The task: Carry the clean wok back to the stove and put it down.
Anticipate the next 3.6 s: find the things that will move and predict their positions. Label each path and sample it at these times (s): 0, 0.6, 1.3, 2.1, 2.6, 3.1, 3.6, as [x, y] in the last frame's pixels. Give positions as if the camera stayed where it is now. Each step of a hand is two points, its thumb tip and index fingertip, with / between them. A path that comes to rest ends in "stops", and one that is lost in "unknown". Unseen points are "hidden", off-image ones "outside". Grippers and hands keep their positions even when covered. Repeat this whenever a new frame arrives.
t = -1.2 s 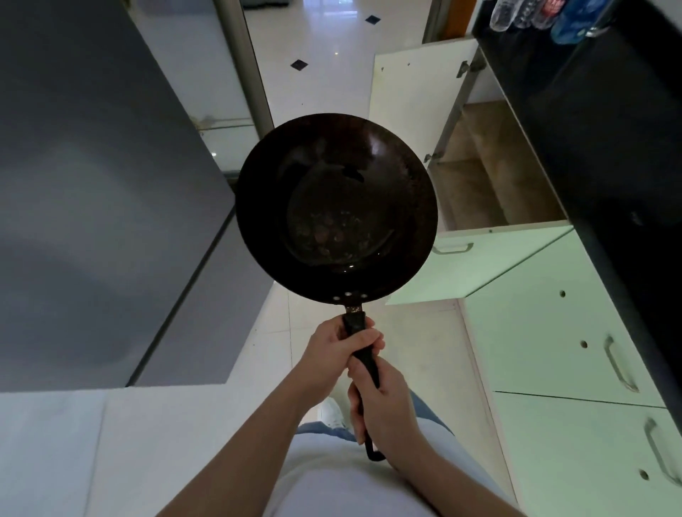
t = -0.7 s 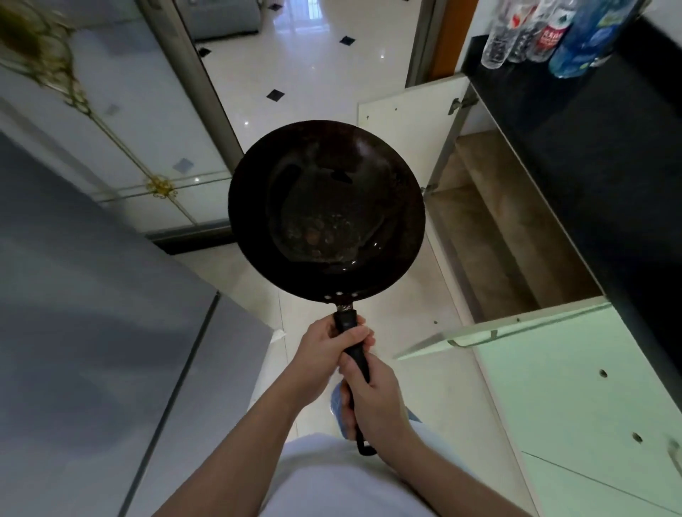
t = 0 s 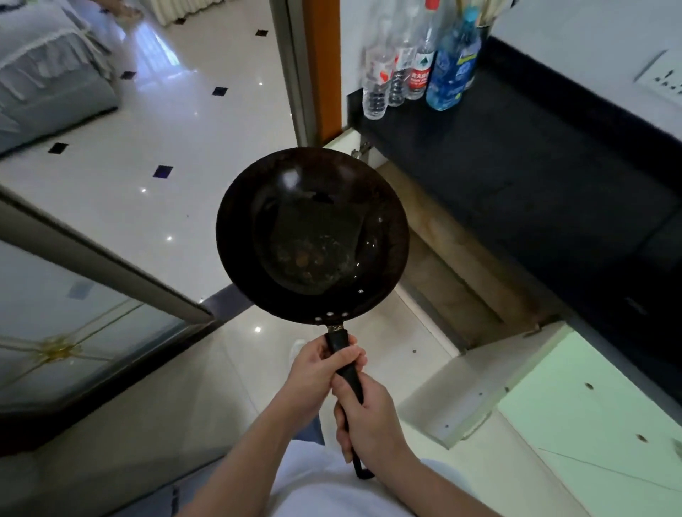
dark wok with black handle: [313, 241] [390, 157] [520, 129] [579, 103] [585, 109] stops
left hand: [357, 351]/[358, 346] [368, 259]/[374, 258] [475, 215]/[478, 214] [530, 170]/[532, 174] [534, 172]/[534, 177] [538, 171]/[537, 181] [532, 131]/[529, 128]
right hand: [336, 378]/[336, 402] [339, 265]/[329, 271] [449, 212]/[436, 221] [506, 163]/[494, 168] [513, 163]/[499, 169] [514, 165]/[500, 176] [525, 152]/[538, 166]

